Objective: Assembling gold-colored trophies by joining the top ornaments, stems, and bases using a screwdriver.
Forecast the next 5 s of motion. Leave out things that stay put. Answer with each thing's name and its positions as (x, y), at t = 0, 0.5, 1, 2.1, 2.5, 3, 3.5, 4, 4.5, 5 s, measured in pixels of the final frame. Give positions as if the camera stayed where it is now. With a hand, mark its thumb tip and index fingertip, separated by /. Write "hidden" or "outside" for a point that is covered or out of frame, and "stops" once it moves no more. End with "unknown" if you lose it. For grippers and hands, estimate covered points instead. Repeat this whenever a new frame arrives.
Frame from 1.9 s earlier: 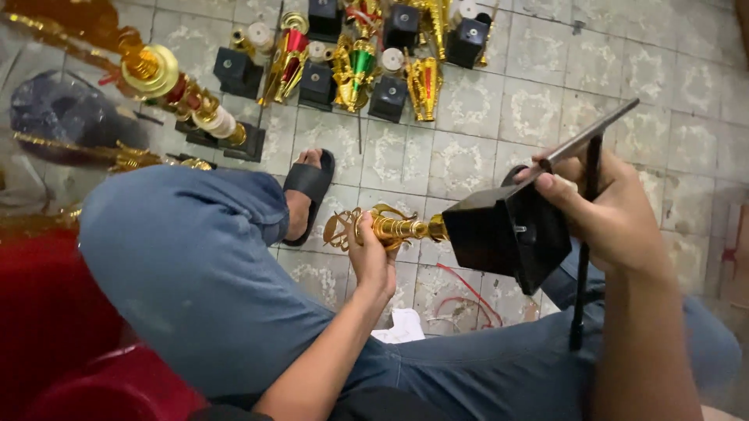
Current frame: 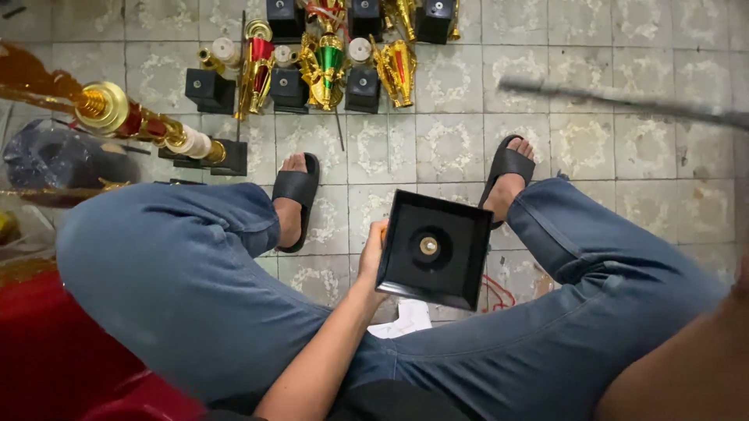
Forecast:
gold trophy with black base: (428, 247) (413, 236) (411, 235) (406, 223) (405, 224) (402, 220) (400, 222) (400, 220) (410, 231) (383, 137)
black T-handle socket wrench: hidden hidden (650, 228) (661, 152) (660, 144) (630, 119) (612, 120) (616, 119) (639, 188) (652, 129)
left hand: (396, 221)/(404, 230) (386, 219)/(392, 229) (378, 221)/(383, 226) (373, 219)/(379, 225) (372, 220)/(378, 226) (371, 220)/(381, 227) (372, 219)/(384, 225) (373, 217)/(386, 223) (379, 209)/(380, 207) (388, 128)/(259, 44)

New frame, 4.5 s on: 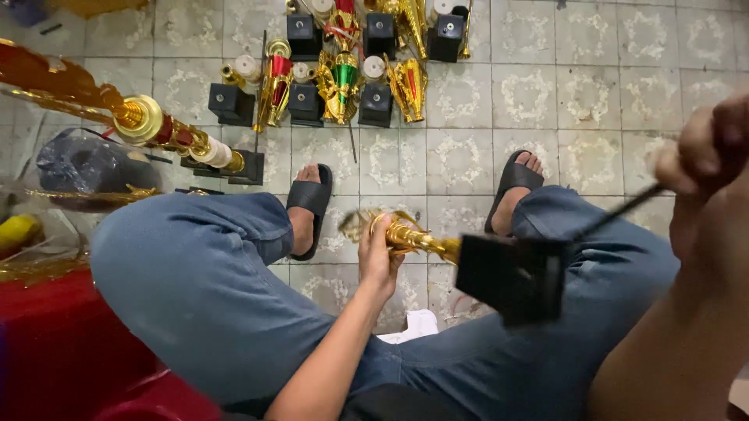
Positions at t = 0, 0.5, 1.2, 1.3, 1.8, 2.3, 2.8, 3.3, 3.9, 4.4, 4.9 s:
gold trophy with black base: (417, 240) (395, 148) (508, 158) (520, 155) (495, 159) (537, 138) (600, 144) (604, 157) (569, 153) (577, 142) (573, 148)
black T-handle socket wrench: (638, 201) (647, 145) (558, 206) (564, 211) (548, 205) (562, 194) (607, 203) (642, 207) (606, 213) stops
left hand: (388, 218)/(388, 216) (400, 140)/(286, 64) (544, 222)/(502, 129) (535, 217)/(524, 217) (514, 196)/(491, 221) (513, 276)/(513, 238) (516, 239)/(511, 252) (534, 244)/(521, 247) (534, 240)/(517, 253) (536, 244)/(517, 233) (521, 254)/(525, 243)
right hand: (748, 105)/(730, 136) (655, 77)/outside (519, 100)/(520, 67) (553, 84)/(541, 49) (472, 118)/(507, 60) (540, 85)/(570, 33) (649, 79)/(686, 15) (661, 105)/(692, 36) (572, 87)/(622, 39) (588, 71)/(640, 37) (587, 80)/(635, 47)

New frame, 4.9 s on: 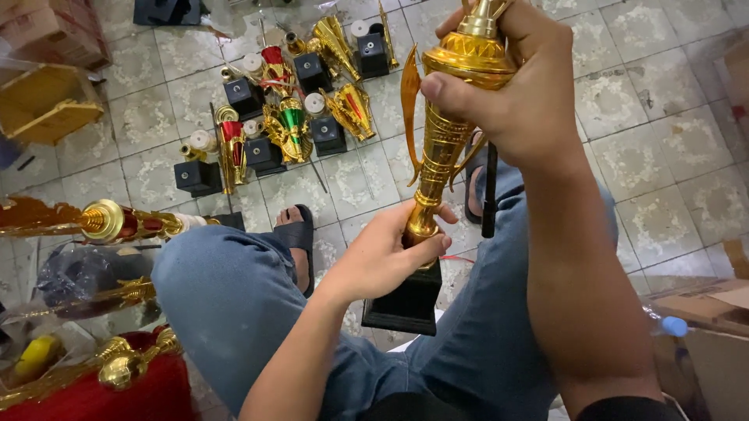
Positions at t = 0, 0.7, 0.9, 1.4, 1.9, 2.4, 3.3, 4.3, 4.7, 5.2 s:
gold trophy with black base: (446, 134) (448, 137) (452, 133) (450, 129) (458, 146) (462, 153) (470, 126) (457, 126) (458, 129) (459, 147)
left hand: (448, 238)/(452, 227) (448, 221)/(435, 218) (444, 232)/(435, 229) (453, 234)/(433, 238) (442, 234)/(447, 239) (453, 238)/(458, 242) (450, 243)/(441, 221) (452, 231)/(433, 219) (448, 234)/(428, 197) (436, 231)/(423, 213)
right hand: (422, 79)/(448, 41) (424, 75)/(454, 31) (431, 75)/(457, 32) (431, 72)/(450, 24) (439, 94)/(455, 46) (443, 104)/(454, 54) (458, 67)/(483, 21) (434, 63)/(462, 16) (432, 64)/(473, 28) (440, 93)/(473, 35)

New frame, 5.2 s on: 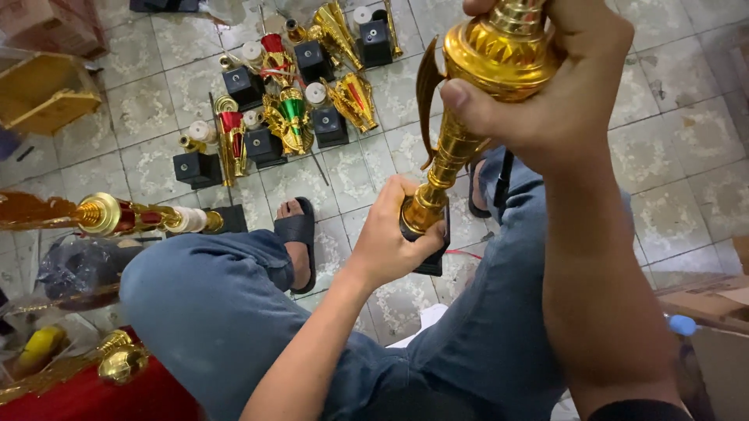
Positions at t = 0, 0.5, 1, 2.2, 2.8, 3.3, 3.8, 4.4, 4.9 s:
gold trophy with black base: (463, 138) (484, 117) (489, 107) (479, 109) (460, 128) (441, 142) (444, 142) (413, 155) (413, 158)
black T-handle socket wrench: (506, 173) (512, 164) (511, 162) (505, 160) (495, 167) (481, 176) (488, 183) (444, 193) (454, 194)
left hand: (438, 225)/(425, 207) (453, 228)/(436, 217) (451, 225)/(448, 193) (453, 215)/(443, 192) (453, 214)/(425, 180) (448, 213)/(424, 189) (449, 218)/(438, 199) (424, 197)/(419, 200) (446, 207)/(438, 213)
right hand: (444, 79)/(481, 15) (466, 45)/(513, 15) (476, 37)/(522, 3) (465, 41)/(509, 3) (433, 66)/(468, 17) (417, 96)/(446, 25) (412, 94)/(441, 30) (374, 110)/(396, 39) (372, 120)/(387, 51)

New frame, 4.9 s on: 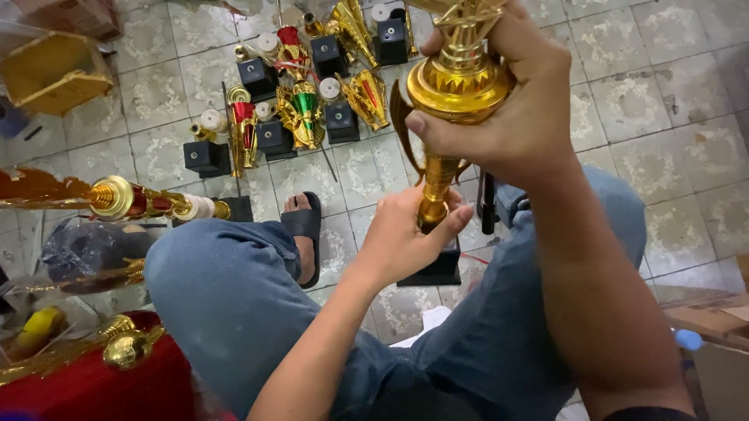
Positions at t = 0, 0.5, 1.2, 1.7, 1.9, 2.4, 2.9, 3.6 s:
gold trophy with black base: (444, 158) (428, 162) (426, 160) (436, 189) (432, 181) (430, 178) (435, 177) (379, 162)
black T-handle socket wrench: (488, 196) (471, 201) (469, 196) (497, 187) (490, 164) (491, 174) (507, 181) (420, 161)
left hand: (471, 210)/(460, 215) (459, 208)/(453, 227) (461, 216)/(456, 230) (467, 219)/(453, 239) (465, 207)/(448, 231) (459, 202)/(457, 217) (464, 204)/(455, 220) (415, 171)/(412, 178)
right hand: (409, 117)/(431, 48) (390, 126)/(408, 66) (389, 125)/(404, 62) (461, 61)/(441, 28) (445, 42)/(419, 37) (417, 55)/(406, 58) (410, 91)/(402, 83) (353, 147)/(351, 117)

